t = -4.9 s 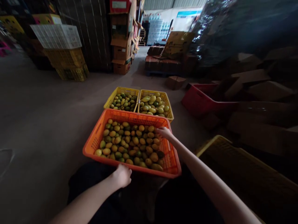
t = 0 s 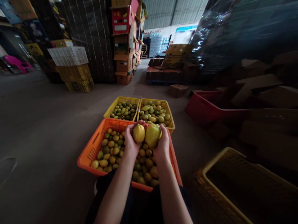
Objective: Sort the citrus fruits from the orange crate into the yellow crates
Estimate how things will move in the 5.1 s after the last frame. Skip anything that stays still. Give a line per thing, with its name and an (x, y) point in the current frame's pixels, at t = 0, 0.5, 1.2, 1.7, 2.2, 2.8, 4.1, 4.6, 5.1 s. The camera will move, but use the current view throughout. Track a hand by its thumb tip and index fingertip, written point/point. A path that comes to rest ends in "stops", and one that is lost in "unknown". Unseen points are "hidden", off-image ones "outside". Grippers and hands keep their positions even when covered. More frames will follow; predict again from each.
large yellow-green lemon: (153, 135) (146, 134) (144, 135) (152, 124) (149, 124) (150, 124) (146, 127) (146, 130) (149, 133)
small yellow lemon: (139, 133) (134, 133) (132, 133) (137, 126) (134, 123) (135, 123) (133, 125) (130, 129) (130, 130)
left hand: (134, 125)/(140, 122) (129, 129)/(131, 128) (129, 129)/(130, 128) (143, 126)/(138, 121) (142, 127)/(133, 117) (142, 127)/(133, 116) (134, 123)/(131, 121) (127, 125)/(132, 122) (128, 126)/(131, 122)
right hand: (160, 124)/(155, 125) (147, 129)/(148, 128) (145, 128)/(144, 128) (146, 127)/(155, 121) (144, 131)/(155, 121) (145, 132)/(155, 120) (146, 125)/(145, 123) (153, 124)/(148, 126) (154, 125)/(149, 126)

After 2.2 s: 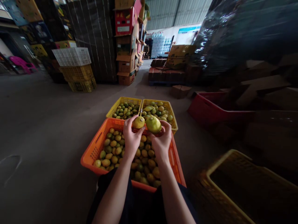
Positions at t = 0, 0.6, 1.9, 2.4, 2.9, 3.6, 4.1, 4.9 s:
large yellow-green lemon: (153, 124) (154, 124) (150, 127) (150, 130) (153, 133) (149, 136) (150, 135) (151, 137)
small yellow lemon: (138, 123) (139, 123) (136, 125) (133, 128) (134, 130) (131, 131) stops
left hand: (146, 127)/(138, 117) (146, 127)/(138, 116) (138, 123)/(134, 121) (131, 125)/(135, 122) (131, 126)/(135, 122) (128, 123)/(130, 121) (127, 122)/(130, 121) (129, 126)/(130, 122)
right hand: (148, 131)/(159, 121) (149, 132)/(160, 120) (150, 125)/(149, 124) (157, 124)/(151, 126) (158, 125)/(153, 126) (152, 131)/(150, 130) (153, 126)/(148, 128) (155, 128)/(154, 129)

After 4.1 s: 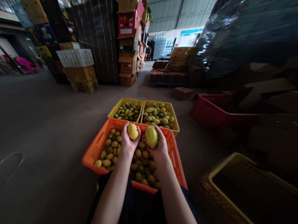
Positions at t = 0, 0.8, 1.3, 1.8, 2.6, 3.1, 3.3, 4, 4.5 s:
small yellow lemon: (132, 131) (133, 131) (132, 130) (133, 130) (135, 131) (135, 128) (135, 128) (134, 125) (133, 130)
right hand: (155, 127)/(150, 129) (157, 129)/(156, 130) (153, 135)/(150, 130) (155, 133)/(153, 131) (156, 132)/(153, 130) (158, 133)/(154, 129) (157, 132)/(154, 129) (154, 131)/(153, 132) (160, 125)/(153, 127)

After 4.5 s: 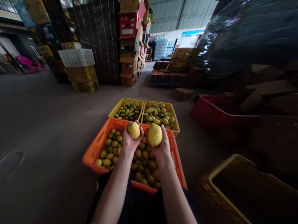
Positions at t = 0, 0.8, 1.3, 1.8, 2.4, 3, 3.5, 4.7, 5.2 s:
large yellow-green lemon: (155, 135) (155, 140) (158, 139) (156, 136) (152, 136) (153, 134) (152, 133) (157, 142) (160, 145)
small yellow lemon: (134, 130) (139, 135) (142, 136) (140, 134) (138, 132) (138, 130) (136, 131) (131, 135) (117, 141)
left hand: (131, 122)/(135, 120) (137, 123)/(143, 128) (140, 125)/(143, 129) (137, 124)/(140, 125) (133, 128)/(135, 128) (136, 125)/(137, 125) (134, 127)/(137, 123) (128, 129)/(129, 127) (114, 135)/(117, 136)
right hand: (160, 125)/(154, 127) (162, 134)/(160, 132) (165, 136)/(158, 129) (163, 131)/(160, 129) (157, 131)/(155, 131) (156, 127)/(156, 129) (157, 129)/(154, 127) (161, 137)/(157, 136) (162, 139)/(157, 137)

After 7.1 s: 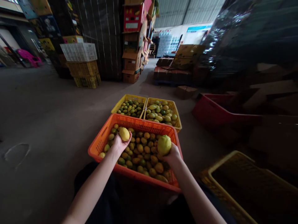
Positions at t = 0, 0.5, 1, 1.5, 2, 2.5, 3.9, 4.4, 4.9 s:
large yellow-green lemon: (164, 145) (156, 140) (162, 142) (168, 144) (161, 131) (155, 120) hidden hidden hidden
small yellow lemon: (124, 134) (137, 134) (143, 139) (141, 119) hidden hidden hidden hidden hidden
left hand: (122, 130)/(124, 128) (134, 127)/(139, 128) (146, 142)/(147, 138) (129, 124)/(130, 122) (137, 132)/(139, 132) (135, 129)/(137, 130) unknown
right hand: (164, 140)/(163, 138) (158, 135)/(155, 134) unknown

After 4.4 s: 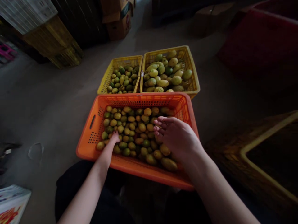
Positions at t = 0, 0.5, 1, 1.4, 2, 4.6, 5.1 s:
greenish-yellow oval lemon: hidden hidden (146, 154) (159, 136) (156, 125) (129, 123) (108, 124)
greenish round lemon: hidden hidden hidden hidden hidden (117, 133) (110, 137)
left hand: (123, 140)/(121, 133) (125, 136)/(122, 135) (121, 131)/(121, 131) unknown
right hand: (163, 119)/(161, 118) (153, 123)/(151, 121) (143, 133)/(138, 135) (162, 124)/(159, 123) (166, 119)/(164, 117) (120, 126)/(127, 112) (108, 148)/(104, 129)

